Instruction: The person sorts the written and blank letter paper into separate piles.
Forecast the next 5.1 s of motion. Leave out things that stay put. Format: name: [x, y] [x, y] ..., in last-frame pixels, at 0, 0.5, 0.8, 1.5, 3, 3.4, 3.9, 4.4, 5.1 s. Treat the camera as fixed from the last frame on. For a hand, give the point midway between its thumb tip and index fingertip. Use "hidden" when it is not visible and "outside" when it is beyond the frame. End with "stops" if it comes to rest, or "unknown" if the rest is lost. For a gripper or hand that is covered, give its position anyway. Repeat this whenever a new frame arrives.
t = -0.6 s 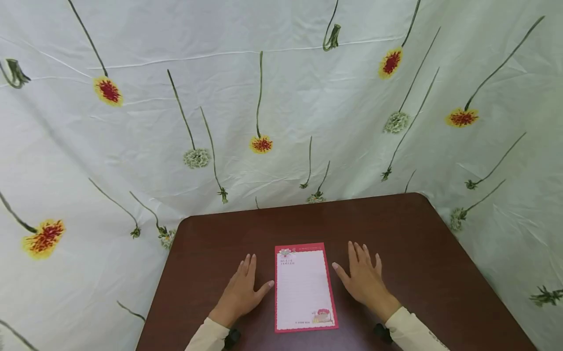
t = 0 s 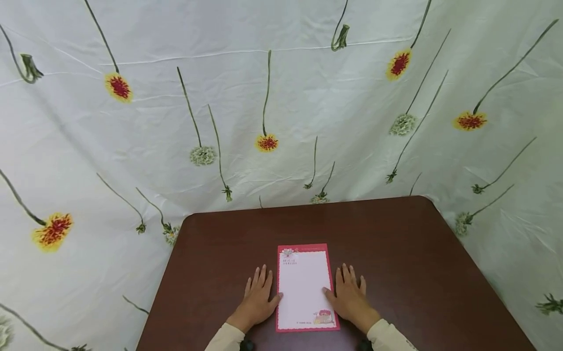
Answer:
red-bordered written letter paper: [306, 288] [306, 288] [306, 288] [304, 289] [238, 286] [236, 288] stops
left hand: [267, 282] [268, 281] [270, 281] [270, 275] [200, 280] [198, 283] [197, 286] [198, 288] [238, 274]
right hand: [320, 278] [314, 279] [314, 278] [314, 271] [252, 273] [249, 276] [250, 281] [250, 278] [302, 250]

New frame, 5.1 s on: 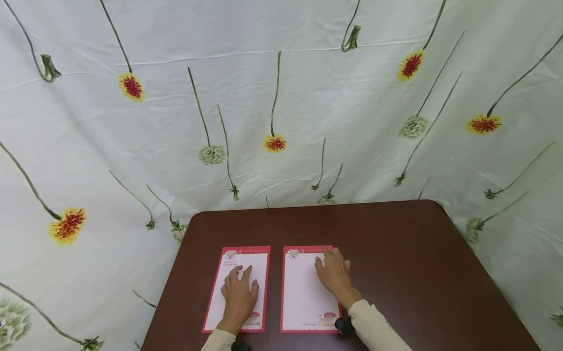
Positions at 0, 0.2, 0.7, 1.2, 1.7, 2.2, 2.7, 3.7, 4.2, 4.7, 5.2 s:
red-bordered blank letter paper: [311, 288] [311, 288] [311, 288] [311, 288] [311, 288] [319, 284] [345, 277] [377, 282] stops
left hand: [243, 273] [259, 274] [273, 281] [275, 281] [276, 278] [283, 273] [307, 270] [340, 279] [342, 283] stops
right hand: [308, 252] [324, 255] [324, 276] [321, 278] [323, 275] [331, 268] [356, 260] [390, 267] [391, 270] stops

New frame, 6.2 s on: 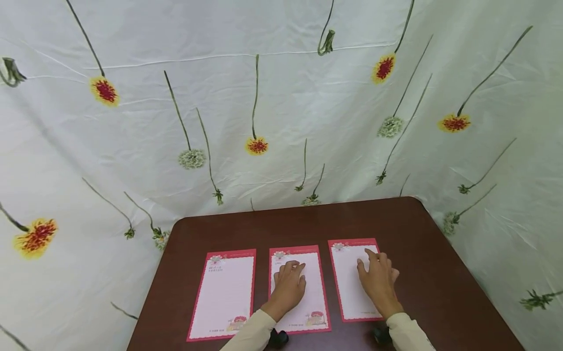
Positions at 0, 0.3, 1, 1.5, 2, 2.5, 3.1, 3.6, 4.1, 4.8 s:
red-bordered letter paper with short writing: [297, 288] [297, 288] [297, 288] [297, 288] [297, 288] [297, 288] [290, 284] [268, 281] [243, 286] [228, 291]
left hand: [293, 270] [277, 272] [264, 278] [263, 278] [263, 278] [265, 276] [255, 268] [233, 267] [206, 274] [191, 281]
right hand: [350, 255] [331, 257] [310, 274] [308, 277] [306, 278] [307, 274] [301, 266] [279, 264] [256, 269] [239, 276]

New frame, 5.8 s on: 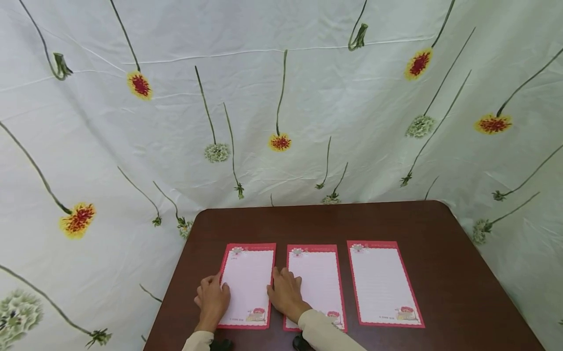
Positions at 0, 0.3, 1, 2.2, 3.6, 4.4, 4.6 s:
red-bordered blank letter paper: [314, 287] [314, 287] [314, 287] [314, 287] [315, 286] [336, 276] [350, 273]
left hand: [211, 278] [210, 278] [209, 279] [277, 278] [280, 276] [299, 264] [310, 263]
right hand: [260, 276] [260, 276] [259, 276] [328, 267] [325, 275] [347, 261] [361, 259]

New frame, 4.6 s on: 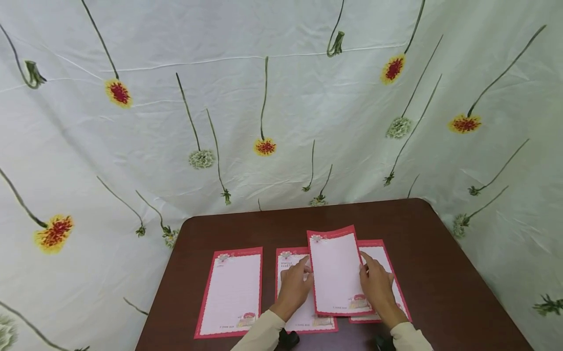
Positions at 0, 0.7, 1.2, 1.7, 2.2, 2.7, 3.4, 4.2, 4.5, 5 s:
red-bordered blank letter paper: [338, 273] [371, 279] stops
left hand: [299, 265] [335, 278] [335, 283] [332, 284] [321, 276] [284, 270] [269, 278] [271, 278] [270, 277] [265, 272]
right hand: [349, 258] [383, 268] [383, 270] [380, 272] [372, 264] [328, 265] [317, 277] [315, 277] [315, 275] [309, 270]

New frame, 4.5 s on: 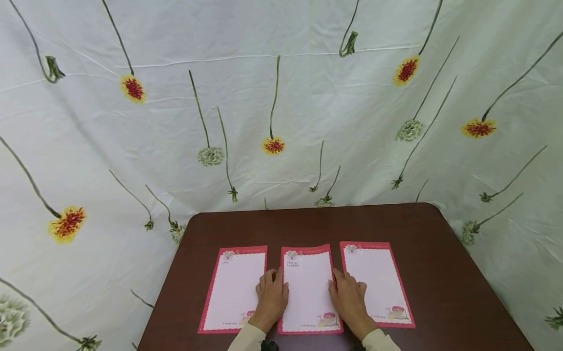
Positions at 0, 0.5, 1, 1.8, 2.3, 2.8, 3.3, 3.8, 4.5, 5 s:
red-bordered written letter paper: [309, 289] [304, 286] [275, 281] [241, 285] [239, 288] stops
left hand: [274, 276] [270, 271] [242, 265] [206, 271] [202, 277] [203, 280] [202, 278] [245, 276] [270, 284] [272, 283]
right hand: [320, 276] [314, 271] [285, 267] [251, 272] [252, 277] [252, 278] [257, 277] [312, 273] [320, 284] [318, 285]

